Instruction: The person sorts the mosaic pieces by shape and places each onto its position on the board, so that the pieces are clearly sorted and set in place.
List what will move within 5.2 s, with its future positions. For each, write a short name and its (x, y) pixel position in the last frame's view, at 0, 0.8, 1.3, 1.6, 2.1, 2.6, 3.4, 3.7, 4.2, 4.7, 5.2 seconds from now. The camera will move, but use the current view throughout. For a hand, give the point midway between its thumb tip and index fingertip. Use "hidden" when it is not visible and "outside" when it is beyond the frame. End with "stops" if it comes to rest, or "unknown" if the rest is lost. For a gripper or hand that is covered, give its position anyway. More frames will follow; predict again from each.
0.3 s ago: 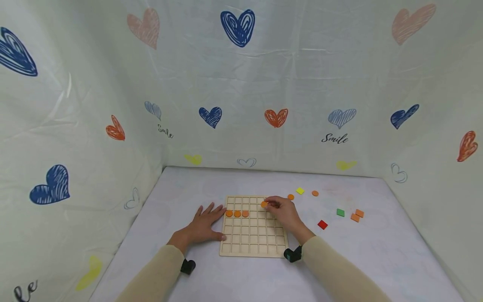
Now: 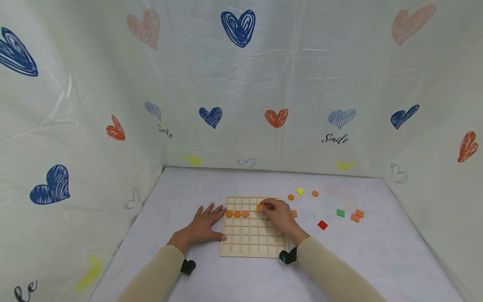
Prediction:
round orange mosaic piece: (260, 207) (255, 214) stops
right hand: (258, 209) (253, 215) (252, 216) (251, 216) (252, 214) (255, 212) (284, 192) (290, 195) (289, 199) (292, 201) (293, 203)

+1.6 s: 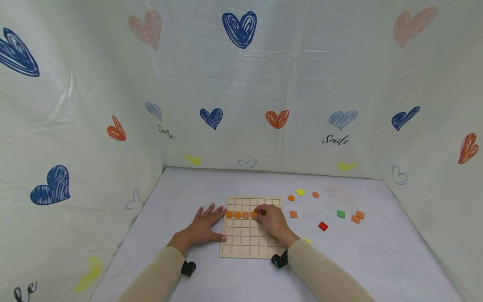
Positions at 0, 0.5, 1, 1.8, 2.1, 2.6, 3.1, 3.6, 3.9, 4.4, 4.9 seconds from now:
right hand: (252, 217) (252, 215) (255, 213) (285, 193) (290, 196) (289, 200) stops

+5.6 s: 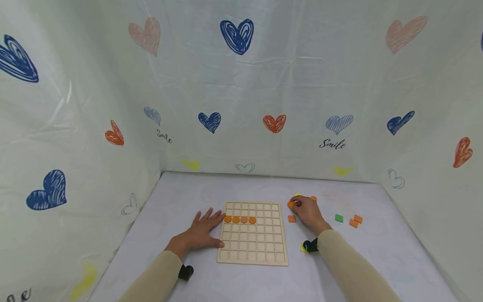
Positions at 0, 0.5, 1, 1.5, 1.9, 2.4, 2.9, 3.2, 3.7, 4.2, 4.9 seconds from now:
round orange mosaic piece: (291, 205) (290, 204) (280, 206) (267, 212) (262, 217) (261, 219) stops
right hand: (290, 207) (290, 205) (279, 208) (266, 215) (259, 219) (259, 221) (258, 222) (259, 221) (262, 214) (282, 199) (311, 193)

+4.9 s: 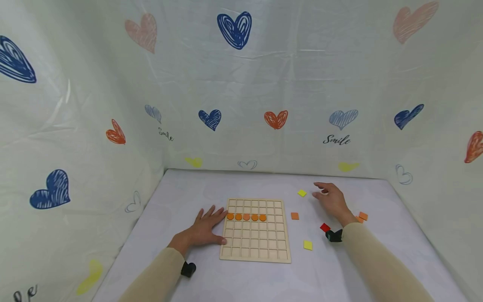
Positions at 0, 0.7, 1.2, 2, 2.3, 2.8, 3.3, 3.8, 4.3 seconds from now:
round pale orange mosaic piece: (317, 196) (317, 196) (312, 200) (311, 199) (310, 198) (301, 198) (287, 202) (277, 208) (272, 214)
right hand: (314, 191) (316, 198) (314, 202) (310, 200) (309, 199) (299, 199) (285, 203) (275, 210) (270, 217)

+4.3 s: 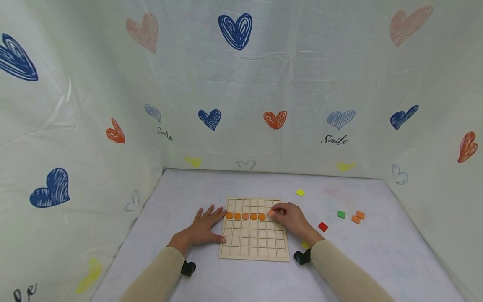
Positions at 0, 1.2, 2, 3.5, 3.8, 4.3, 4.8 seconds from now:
square yellow mosaic piece: (305, 245) (305, 245) (305, 245) (300, 229) (297, 224) (286, 218) (273, 214)
right hand: (269, 216) (273, 214) (303, 230) (301, 232) (298, 226) (287, 220) (273, 217)

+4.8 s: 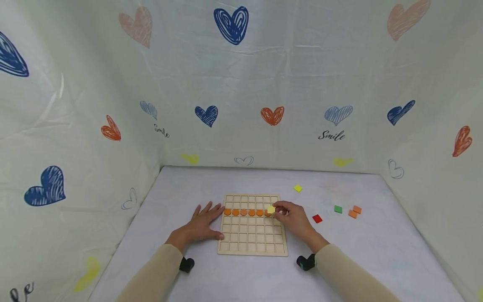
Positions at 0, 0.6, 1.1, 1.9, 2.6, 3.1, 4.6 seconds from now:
square yellow mosaic piece: (271, 210) (257, 207) (248, 208) (233, 213) (228, 219) stops
right hand: (271, 213) (256, 211) (248, 211) (232, 217) (226, 221) stops

